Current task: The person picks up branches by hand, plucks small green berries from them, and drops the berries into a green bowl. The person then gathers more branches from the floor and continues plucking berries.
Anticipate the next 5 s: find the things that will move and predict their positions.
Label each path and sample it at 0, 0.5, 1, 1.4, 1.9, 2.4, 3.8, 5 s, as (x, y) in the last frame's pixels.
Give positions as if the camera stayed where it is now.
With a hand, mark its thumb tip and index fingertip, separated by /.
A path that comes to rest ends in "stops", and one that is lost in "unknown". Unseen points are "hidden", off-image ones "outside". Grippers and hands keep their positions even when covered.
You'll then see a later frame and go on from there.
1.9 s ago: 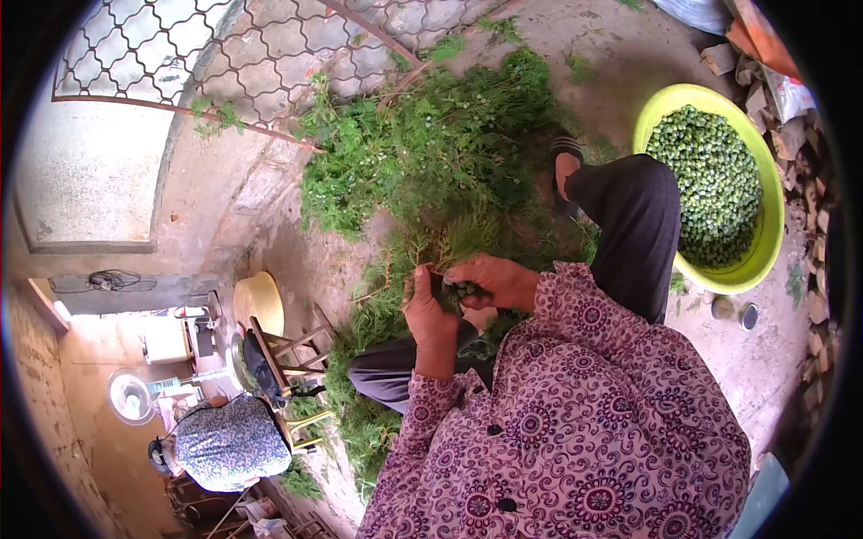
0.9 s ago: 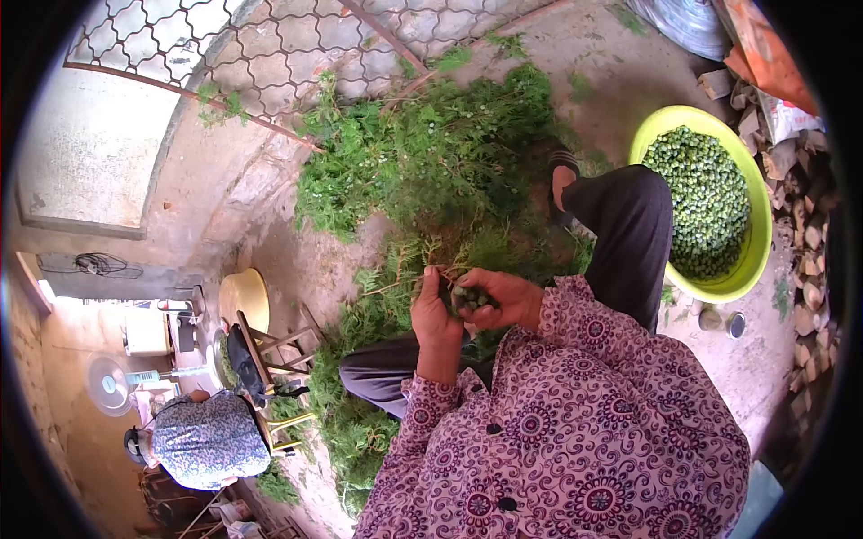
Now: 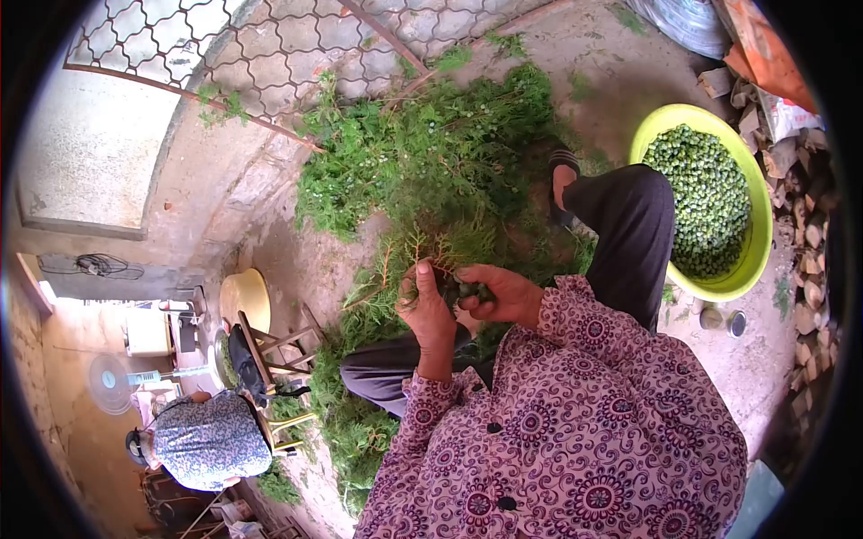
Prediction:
small cypress sprig: (418, 259) (414, 266) (326, 361) hidden hidden hidden hidden hidden
handful of green berries: (472, 291) (503, 252) (714, 201) hidden hidden hidden hidden hidden
cypress branch with long bare stem: hidden hidden hidden hidden hidden hidden (476, 214) (421, 175)
left hand: (421, 265)/(431, 263) (397, 267)/(408, 265) (294, 368)/(299, 366) (351, 436)/(355, 441) (336, 421)/(325, 422) (338, 284)/(327, 277) (345, 234)/(333, 225) (364, 211)/(354, 202)
right hand: (463, 271)/(451, 274) (505, 239)/(486, 241) (705, 197)/(714, 187) (679, 187)/(683, 181) (667, 157)/(663, 147) (513, 157)/(510, 145) (484, 245)/(485, 238) (435, 174)/(445, 173)

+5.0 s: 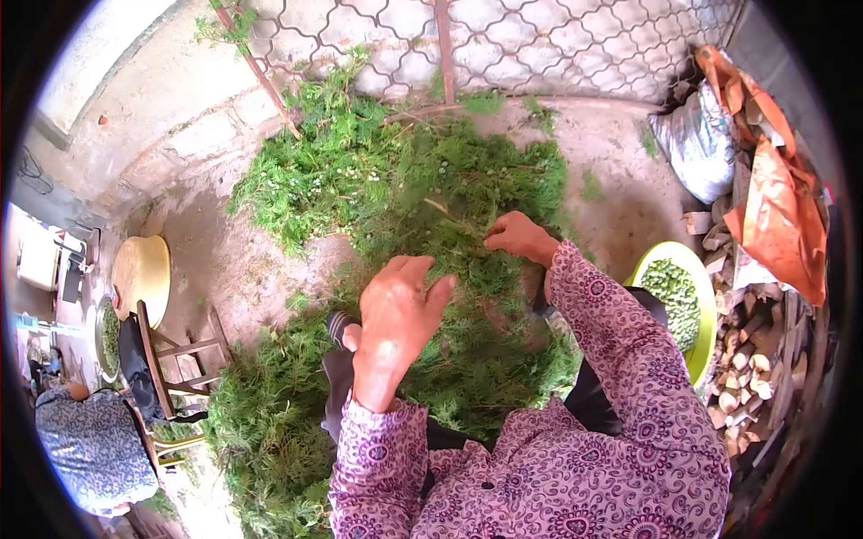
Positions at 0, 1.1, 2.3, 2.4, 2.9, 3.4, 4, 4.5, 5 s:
cypress branch with long bare stem: (465, 236) (448, 213) (492, 208) (491, 208) (489, 218) (461, 233) (459, 256) (457, 224) (451, 231)
handful of green berries: hidden (534, 230) (519, 240) (519, 240) (531, 225) (544, 209) (528, 228) (515, 243) (520, 234)
left hand: (443, 281)/(427, 260) (426, 201)/(430, 202) (495, 230)/(488, 220) (488, 232)/(484, 226) (481, 231)/(481, 228) (443, 245)/(437, 222) (472, 246)/(475, 235) (471, 228)/(456, 213) (468, 225)/(453, 222)
right hand: (488, 243)/(493, 244) (535, 193)/(512, 204) (510, 253)/(520, 242) (511, 251)/(524, 243) (509, 246)/(515, 263) (550, 185)/(536, 193) (501, 276)/(490, 278) (499, 257)/(509, 248) (500, 256)/(504, 237)

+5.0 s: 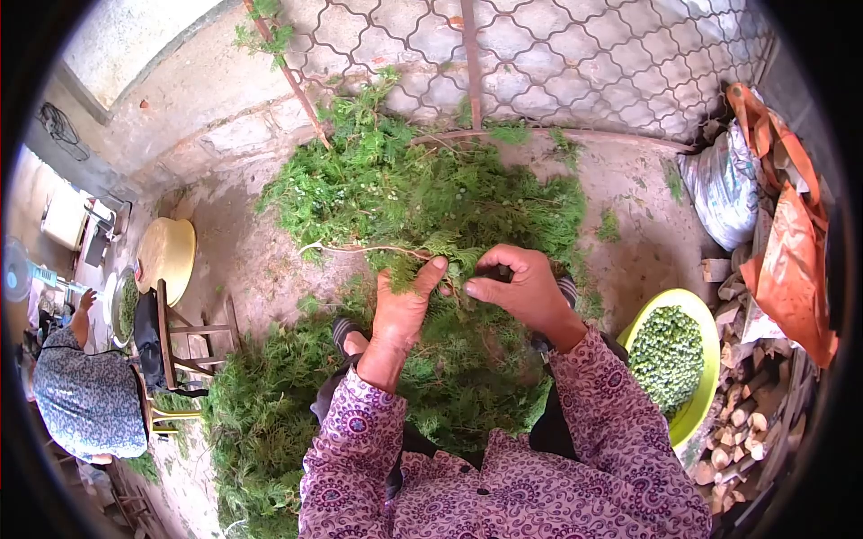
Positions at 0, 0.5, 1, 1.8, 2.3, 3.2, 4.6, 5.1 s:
cypress branch with long bare stem: (429, 264) (439, 265) (442, 273) (443, 267) (441, 286) (436, 268) (436, 270) (425, 275)
handful of green berries: (494, 274) (488, 280) (526, 259) (496, 275) (492, 276) (485, 277) (492, 294) (480, 282)
left hand: (443, 261)/(435, 255) (459, 271)/(452, 266) (439, 269)/(435, 262) (457, 276)/(451, 267) (438, 262)/(437, 260) (445, 259)/(444, 261) (453, 278)/(450, 270) (442, 270)/(434, 262)
right hand: (469, 293)/(480, 274) (470, 292)/(481, 282) (527, 242)/(518, 247) (476, 287)/(476, 284) (488, 303)/(483, 312) (462, 289)/(470, 293) (482, 282)/(478, 291) (464, 289)/(467, 288)

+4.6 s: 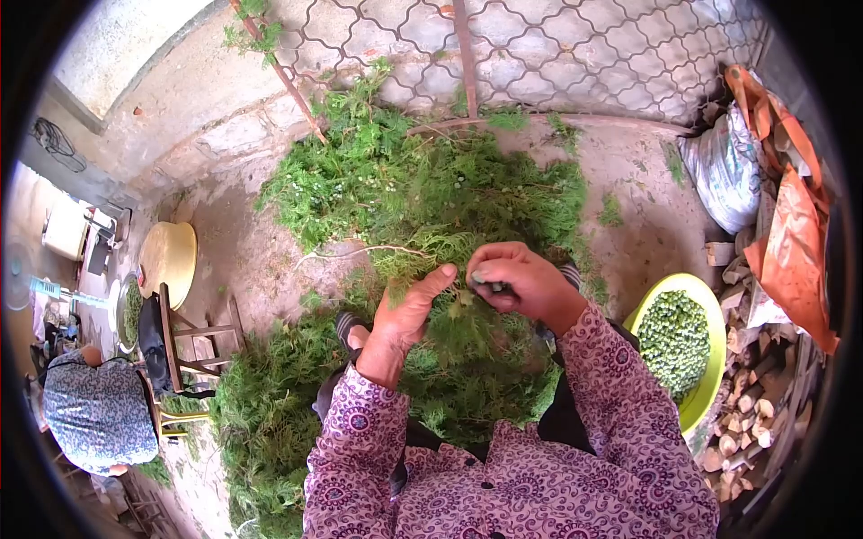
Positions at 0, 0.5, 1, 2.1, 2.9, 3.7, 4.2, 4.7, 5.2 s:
cypress branch with long bare stem: (434, 261) (423, 267) (433, 265) (423, 256) (437, 253) (442, 261) (418, 270) (420, 271) (426, 267)
handful of green berries: (491, 284) (479, 272) (498, 295) (480, 270) hidden hidden hidden (481, 278) (552, 245)
left hand: (451, 269)/(449, 260) (440, 261)/(432, 254) (450, 269)/(448, 259) (441, 264)/(435, 249) (451, 275)/(449, 263) (455, 278)/(456, 270) (428, 259)/(425, 256) (447, 273)/(443, 267) (446, 264)/(447, 257)
right hand: (480, 272)/(476, 282) (463, 280)/(466, 279) (483, 281)/(481, 291) (461, 284)/(460, 279) (464, 284)/(465, 283) (474, 296)/(470, 288) (472, 276)/(473, 270) (462, 294)/(466, 289) (561, 226)/(549, 226)

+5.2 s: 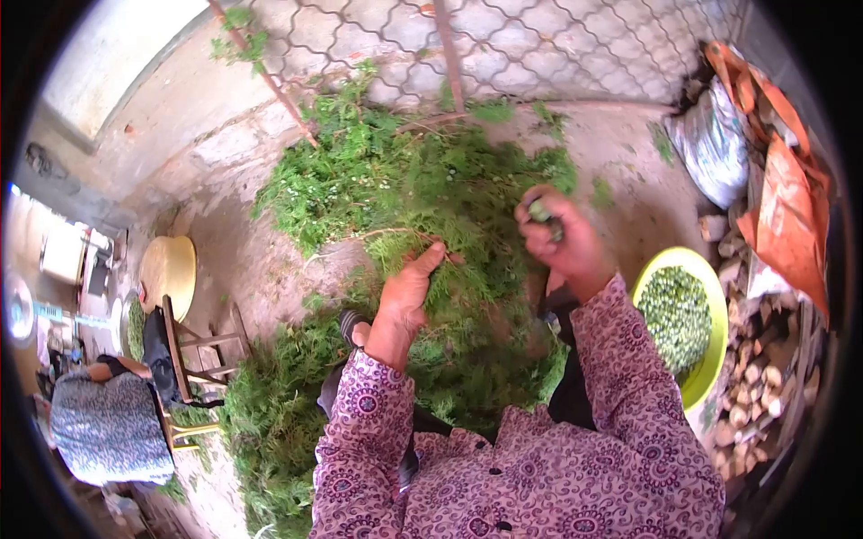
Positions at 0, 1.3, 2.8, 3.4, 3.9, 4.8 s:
left hand: (444, 246)/(444, 241) (256, 498)/(241, 497) (400, 322)/(388, 304) (396, 326)/(383, 315) (401, 322)/(390, 297) (454, 337)/(446, 307)
right hand: (550, 200)/(539, 201) (674, 295)/(673, 291) (479, 355)/(484, 357) (480, 365)/(482, 352) (472, 338)/(467, 325) (477, 309)/(471, 309)

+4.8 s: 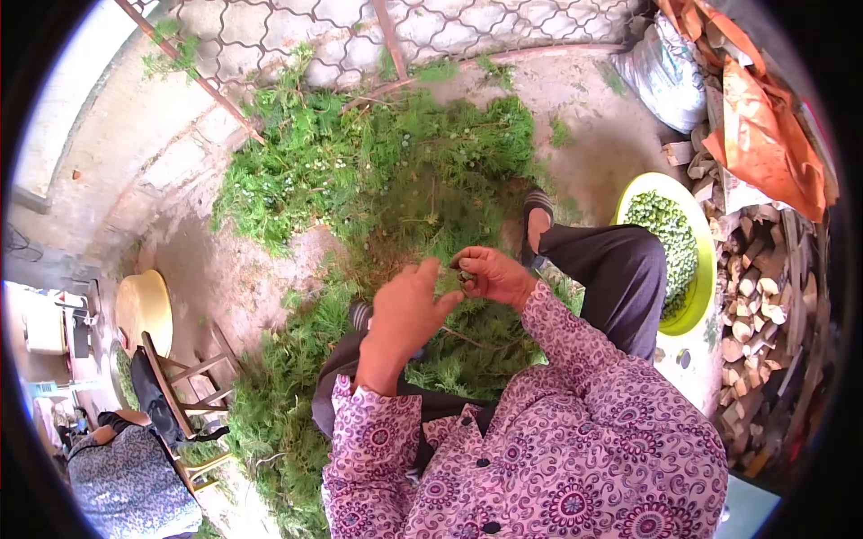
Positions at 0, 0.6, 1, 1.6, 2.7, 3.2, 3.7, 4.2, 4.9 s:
a few loose green berries: (465, 274) (683, 193) hidden hidden hidden hidden hidden hidden hidden
leafy cypress branch with berries: hidden hidden hidden (423, 158) (419, 144) (444, 140) (454, 184) (467, 156) (456, 126)
left hand: (449, 292)/(433, 263) (458, 342)/(458, 331) (458, 326)/(454, 317) (438, 315)/(438, 302) (433, 315)/(434, 295) (428, 302)/(422, 278) (413, 205)/(390, 176) (442, 154)/(442, 146) (418, 120)/(410, 117)
right hand: (464, 262)/(458, 262) (671, 201)/(672, 194) (565, 182)/(561, 170) (438, 198)/(444, 180) (433, 158)/(434, 151) (466, 114)/(466, 115) (462, 131)/(453, 135) (490, 99)/(470, 106) (476, 148)/(460, 140)

